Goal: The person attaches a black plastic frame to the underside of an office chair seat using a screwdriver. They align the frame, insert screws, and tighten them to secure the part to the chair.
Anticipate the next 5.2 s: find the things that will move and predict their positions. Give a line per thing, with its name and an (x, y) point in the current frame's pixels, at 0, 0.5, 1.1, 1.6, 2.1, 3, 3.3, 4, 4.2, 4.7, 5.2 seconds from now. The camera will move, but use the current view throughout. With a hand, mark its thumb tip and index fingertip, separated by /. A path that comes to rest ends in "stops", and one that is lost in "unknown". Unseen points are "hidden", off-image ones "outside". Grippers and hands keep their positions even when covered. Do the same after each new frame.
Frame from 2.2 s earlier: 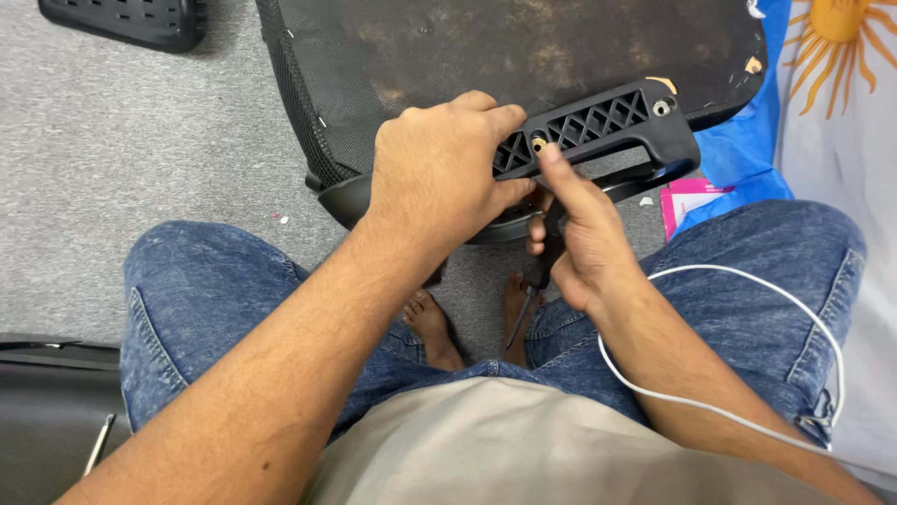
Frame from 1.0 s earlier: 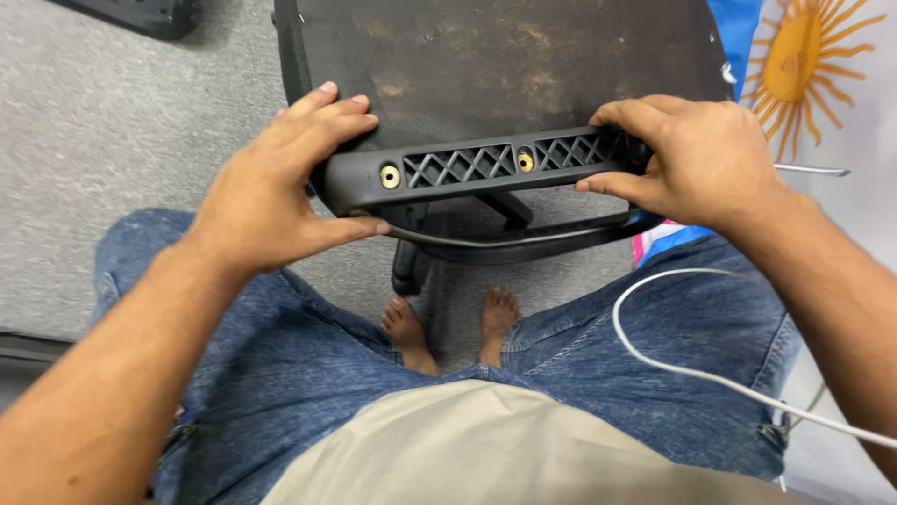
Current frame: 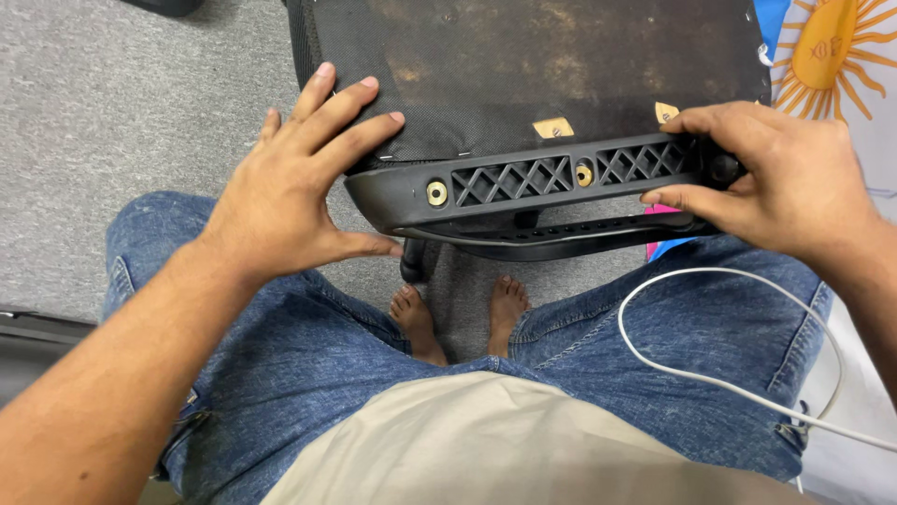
black plastic armrest frame: (572, 188) (558, 148) (550, 142) (545, 138) (539, 140) (548, 141) (553, 141) (548, 137) (542, 134) stops
black-handled screwdriver: (729, 170) (699, 119) (694, 108) (675, 95) (657, 97) (668, 116) (679, 253) (589, 227) (586, 234) (592, 235) (589, 242)
left hand: (394, 262)/(397, 121) (411, 221)/(393, 122) (522, 174)/(471, 119) (519, 167)/(472, 109) (524, 175)/(491, 88) (541, 167)/(504, 103) (546, 164)/(533, 92) (538, 160)/(536, 80) (522, 159)/(534, 73) (536, 150)/(541, 70) (545, 140)/(519, 89)
right hand: (659, 199)/(683, 121) (629, 155)/(639, 81) (616, 152)/(627, 78) (613, 147)/(630, 75) (599, 157)/(612, 85) (605, 152)/(613, 73) (608, 160)/(600, 174) (648, 122)/(627, 136) (638, 128)/(625, 139) (636, 131)/(632, 145) (629, 130)/(619, 149)

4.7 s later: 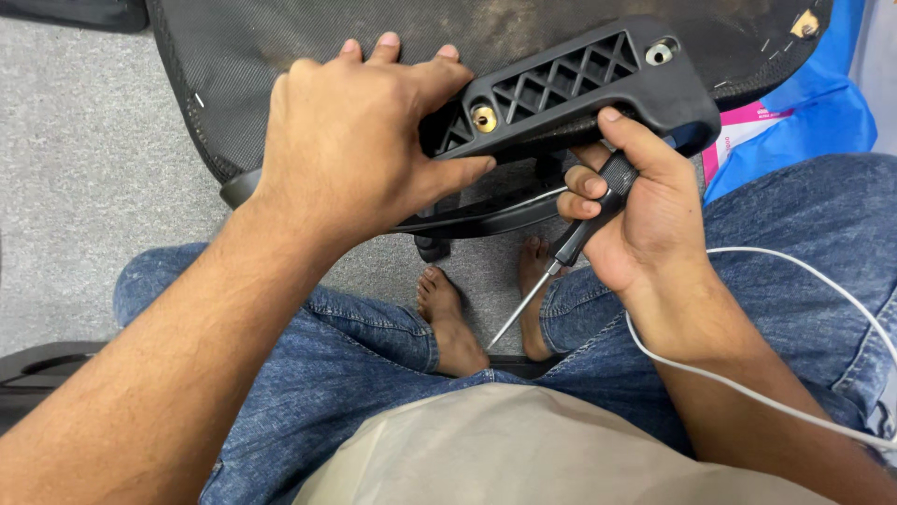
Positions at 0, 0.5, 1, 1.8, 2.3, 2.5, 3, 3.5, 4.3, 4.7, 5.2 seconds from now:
black plastic armrest frame: (488, 139) (490, 130) (498, 129) (543, 120) (577, 98) (578, 98) (561, 108) (382, 163) (374, 168) (383, 164) (380, 165)
black-handled screwdriver: (572, 245) (569, 253) (552, 249) (536, 214) (541, 180) (545, 180) (540, 197) (446, 293) (425, 305) stops
small metal screw: hidden hidden hidden hidden hidden hidden outside (541, 96) (570, 131) (570, 139) (570, 149)
left hand: (483, 161)/(467, 65) (497, 144)/(454, 86) (506, 156)/(458, 93) (278, 273)/(273, 244) outside outside outside/(1, 491) (551, 97)/(570, 68) (574, 128)/(577, 110) (584, 138)/(570, 150) (545, 153)/(547, 165)
right hand: (610, 112)/(609, 129) (601, 113)/(593, 137) (571, 75)/(542, 128) (580, 63)/(565, 95) (610, 33)/(582, 68) (611, 42)/(586, 81) (593, 56)/(575, 85) (483, 140)/(444, 148) (474, 178)/(446, 177) (475, 185)/(453, 178) (470, 184)/(462, 179)

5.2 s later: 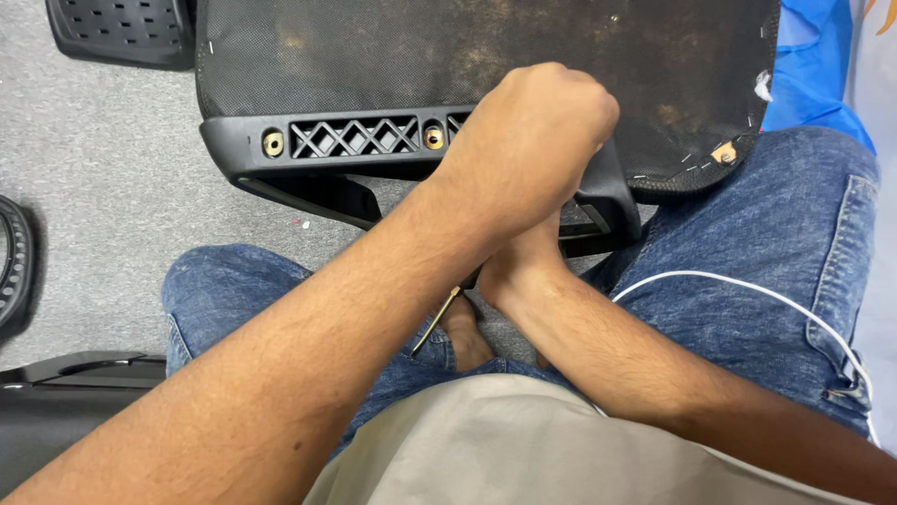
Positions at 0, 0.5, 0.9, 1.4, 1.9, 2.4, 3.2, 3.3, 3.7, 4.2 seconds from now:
black plastic armrest frame: (425, 154) (423, 160) (399, 163) (402, 165) (405, 168) (404, 170) (412, 174) (413, 175) (415, 179) (415, 183)
black-handled screwdriver: (467, 281) (508, 300) (742, 138) outside (757, 1) (733, 11) (671, 50) (701, 35) outside (737, 12)
small metal screw: (592, 124) (592, 132) (565, 134) (563, 139) (563, 139) (560, 140) (566, 140) stops
left hand: (570, 131)/(572, 141) (551, 163)/(578, 131) (531, 172)/(560, 132) (539, 180)/(568, 133) (540, 171)/(559, 129) (536, 177)/(558, 127) (527, 198)/(564, 109) (527, 197)/(562, 107) (536, 191)/(561, 128) (540, 192)/(563, 142)
right hand: (504, 165)/(495, 166) (492, 190)/(479, 201) outside outside outside outside (636, 68)/(634, 31) (689, 0)/outside outside outside

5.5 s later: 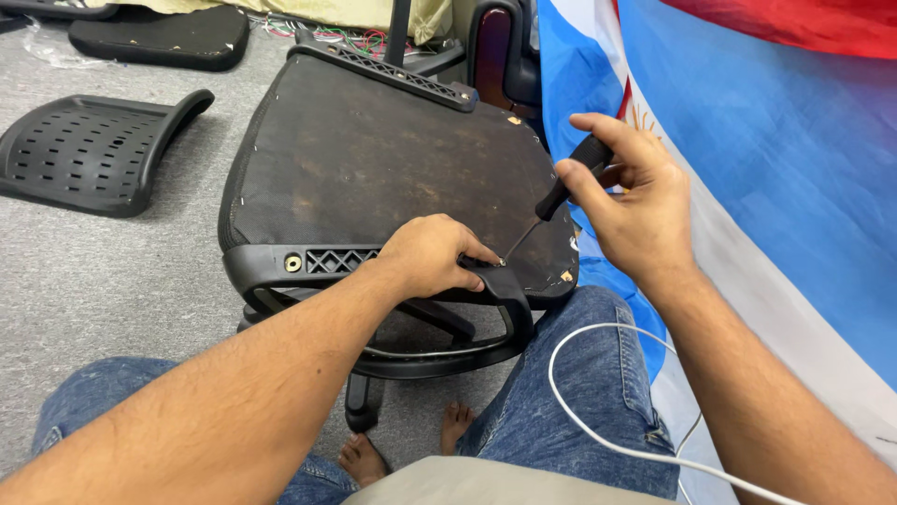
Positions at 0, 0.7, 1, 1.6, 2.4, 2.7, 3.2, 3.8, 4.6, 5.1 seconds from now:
black plastic armrest frame: (392, 278) (391, 277) (389, 275) (383, 270) (383, 270) (380, 270) (383, 279) (382, 275) (365, 261) (357, 268)
black-handled screwdriver: (558, 195) (570, 206) (567, 211) (568, 203) (628, 246) (582, 333) (575, 326) (560, 330) (545, 332) (544, 330)
small metal screw: (502, 262) (500, 260) (500, 262) (495, 259) (499, 255) (499, 255) (501, 259) (499, 257) (479, 259) (471, 269)
left hand: (479, 292)/(496, 263) (479, 292)/(494, 257) (479, 293)/(493, 254) (474, 291)/(491, 253) (473, 285)/(493, 261) (476, 283)/(496, 258) (479, 286)/(500, 255) (490, 282)/(488, 242) (469, 258)/(478, 271) (468, 276)/(473, 288)
right hand: (568, 165)/(576, 113) (596, 167)/(595, 145) (586, 175)/(585, 161) (589, 165)/(602, 144) (642, 170)/(646, 162) (519, 259)/(523, 259) (507, 258)/(514, 269) (499, 253)/(507, 269) (483, 258)/(494, 275) (478, 267)/(491, 273)

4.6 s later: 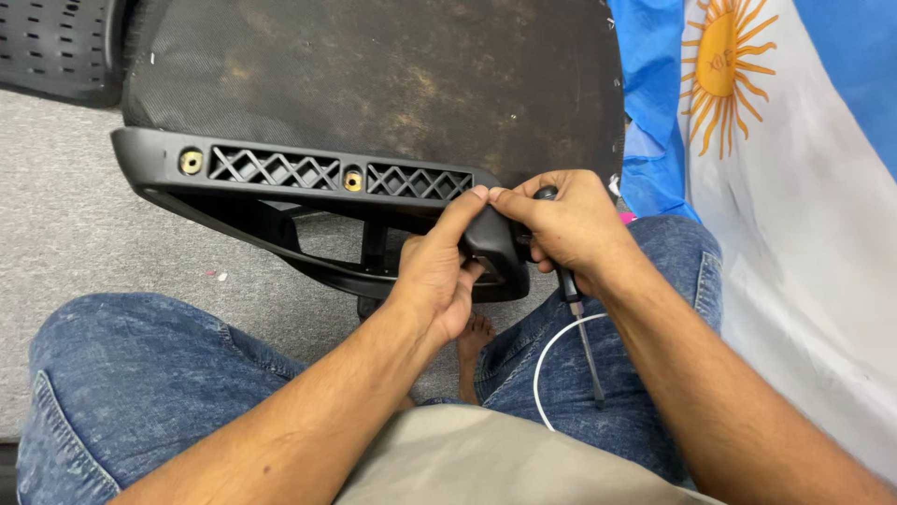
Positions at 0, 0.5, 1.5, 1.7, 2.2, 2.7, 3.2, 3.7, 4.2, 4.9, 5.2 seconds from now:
black-handled screwdriver: (568, 285) (567, 282) (624, 88) (602, 109) (572, 100) (555, 112) (555, 127) (558, 115) (551, 102) (514, 123) (537, 115)
small metal screw: (489, 194) (479, 206) (485, 208) (484, 207) (489, 209) (482, 211) (481, 212) (476, 212) stops
left hand: (476, 193)/(488, 207) (475, 215)/(482, 229) (481, 214)/(481, 227) (480, 214)/(481, 228) (485, 217)/(488, 230) (453, 192)/(467, 222) (456, 192)/(467, 222) (453, 192)/(461, 220) (449, 189)/(458, 221) stops
right hand: (494, 193)/(507, 213) (488, 203)/(505, 211) (673, 36)/outside (643, 61)/outside (596, 66)/outside (573, 82)/outside (551, 96)/outside (607, 72)/outside (579, 47)/outside (523, 93)/outside (555, 46)/outside

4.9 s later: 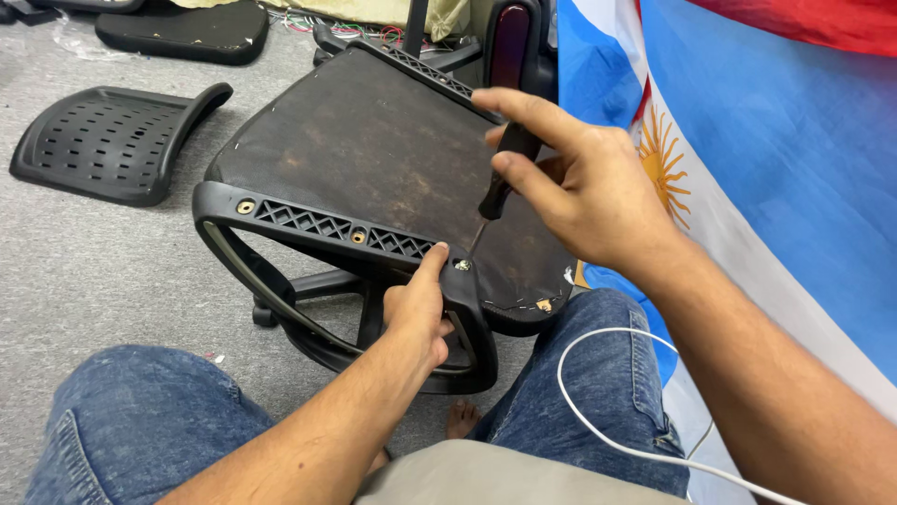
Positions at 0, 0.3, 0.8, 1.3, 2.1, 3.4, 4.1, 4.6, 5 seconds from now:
black-handled screwdriver: (499, 189) (515, 185) (522, 186) (517, 183) (507, 174) (523, 178) (525, 186) (524, 181) (503, 178)
right hand: (506, 170)/(496, 100) (527, 142)/(521, 94) (531, 135)/(540, 122) (522, 152)/(520, 122) (531, 137)/(505, 86) (558, 158)/(548, 89) (530, 156)/(532, 105) (539, 170)/(531, 108) (530, 152)/(513, 74)

